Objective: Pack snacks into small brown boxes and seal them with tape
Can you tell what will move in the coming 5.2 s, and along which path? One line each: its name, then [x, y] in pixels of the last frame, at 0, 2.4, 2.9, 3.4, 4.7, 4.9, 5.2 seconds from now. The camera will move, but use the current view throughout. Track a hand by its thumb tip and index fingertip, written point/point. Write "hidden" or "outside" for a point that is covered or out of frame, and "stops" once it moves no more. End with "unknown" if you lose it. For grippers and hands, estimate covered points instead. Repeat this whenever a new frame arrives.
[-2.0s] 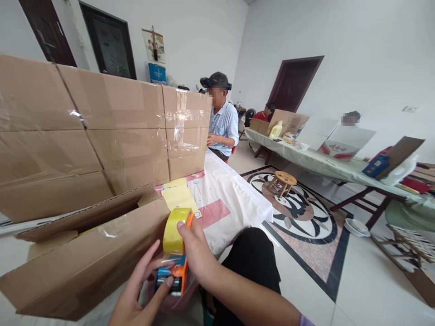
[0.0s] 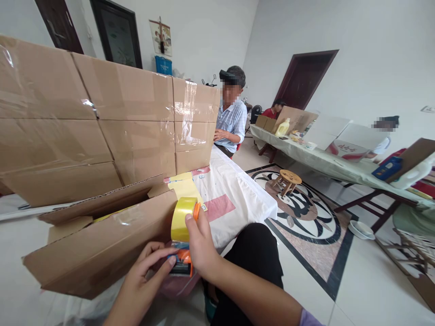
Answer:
orange and blue tape dispenser with yellow roll: [184, 235] [197, 225] [201, 227] [179, 262] [199, 225] [201, 227] [204, 224]
left hand: [175, 258]/[176, 254] [187, 288]/[175, 257] [170, 304]/[168, 263] [176, 283]/[162, 222] [196, 263]/[193, 261] [199, 264]/[196, 265] [203, 263]/[201, 262]
right hand: [189, 213]/[185, 205] [218, 219]/[198, 219] [223, 220]/[196, 224] unknown

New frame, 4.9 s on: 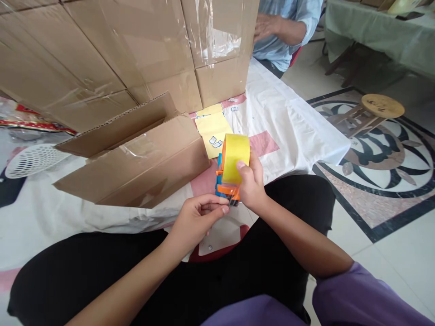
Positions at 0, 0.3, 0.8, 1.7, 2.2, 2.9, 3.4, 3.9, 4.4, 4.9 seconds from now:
orange and blue tape dispenser with yellow roll: [233, 168] [237, 165] [243, 159] [237, 163] [235, 164] [234, 163] [237, 164] [238, 165] stops
left hand: [231, 205]/[228, 203] [235, 205]/[234, 202] [240, 214]/[238, 209] [234, 210]/[229, 203] [232, 207]/[230, 207] [236, 206]/[231, 213] [234, 207]/[232, 213] [233, 205]/[233, 209] [233, 209]/[230, 218] [233, 205]/[227, 214]
right hand: [237, 158]/[232, 152] [245, 154]/[239, 150] [257, 143]/[246, 144] [228, 149]/[234, 144] [228, 152]/[233, 147] [230, 154]/[227, 155] [248, 142]/[234, 154] [253, 138]/[235, 148] [254, 137]/[237, 146] [262, 136]/[238, 143]

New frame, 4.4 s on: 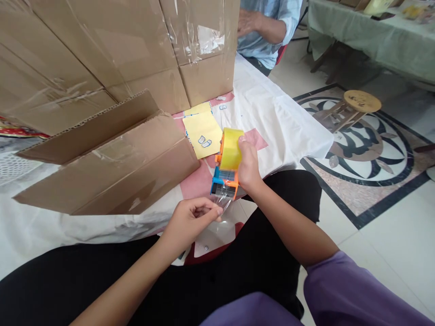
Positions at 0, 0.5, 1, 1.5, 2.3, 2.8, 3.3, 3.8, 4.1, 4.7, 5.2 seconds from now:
orange and blue tape dispenser with yellow roll: [228, 161] [229, 163] [228, 166] [227, 167] [227, 170] [225, 169] [224, 169] [219, 167] [218, 168] [221, 171] [213, 167]
left hand: [223, 209]/[221, 218] [223, 205]/[218, 214] [220, 205]/[212, 217] [218, 205]/[212, 217] [216, 203]/[215, 217] [223, 208]/[214, 216] [220, 206]/[210, 215] [214, 206]/[203, 216] [212, 207]/[202, 218] [221, 209]/[210, 217] [212, 207]/[200, 218]
right hand: [240, 135]/[225, 145] [248, 134]/[225, 142] [245, 136]/[225, 145] [243, 138]/[224, 147] [246, 136]/[223, 148] [248, 135]/[222, 148] [243, 136]/[219, 148] [236, 131]/[210, 144] [231, 134]/[207, 147] [242, 137]/[214, 148] [233, 127]/[209, 145]

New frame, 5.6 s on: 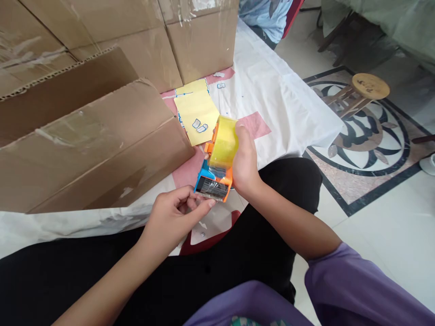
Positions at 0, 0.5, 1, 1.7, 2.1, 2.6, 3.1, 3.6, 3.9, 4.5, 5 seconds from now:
orange and blue tape dispenser with yellow roll: [219, 158] [223, 156] [236, 108] [239, 111] stops
small brown cardboard box: [88, 140] [88, 140] [88, 140] [88, 140] [88, 140] [95, 163] [114, 155] [133, 151] [134, 148] [131, 151] [116, 148]
strip of clear tape: hidden [205, 201] [195, 195] [120, 211] hidden hidden [42, 131] [69, 135] [75, 136] [61, 131] [70, 127]
left hand: [213, 201]/[196, 216] [214, 199]/[202, 206] [192, 198]/[185, 179] [137, 197]/[119, 174] [15, 234]/outside [10, 161]/outside [3, 159]/[43, 144] [52, 165]/[59, 139] [82, 170]/[85, 144] [69, 169]/[96, 147] [91, 172]/[96, 143]
right hand: [241, 114]/[213, 132] [249, 116]/[219, 132] [245, 74]/[228, 92] [145, 194]/[147, 204] unknown

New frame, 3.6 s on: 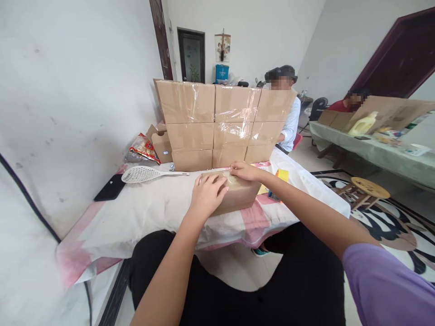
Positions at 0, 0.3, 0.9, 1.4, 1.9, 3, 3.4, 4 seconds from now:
small white and blue sticker: hidden hidden hidden hidden hidden hidden [251, 185] [241, 190]
left hand: [226, 188]/[227, 180] [231, 192]/[233, 183] [228, 191]/[235, 185] [232, 194]/[237, 184] [238, 195]/[238, 180] [239, 193]/[241, 186] [227, 184]/[227, 183] [221, 182]/[220, 182]
right hand: [230, 171]/[231, 175] [230, 171]/[231, 173] [226, 173]/[233, 174] [263, 168]/[267, 166] [272, 186]/[267, 186] [260, 181]/[258, 181] [257, 185]/[256, 187] [252, 185]/[254, 178]

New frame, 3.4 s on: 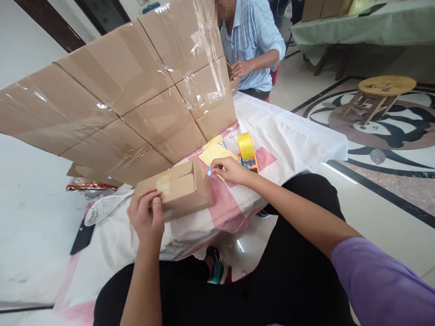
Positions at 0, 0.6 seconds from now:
small white and blue sticker: [209, 172] [201, 182]
right hand: [213, 171]/[212, 173] [213, 170]/[214, 160]

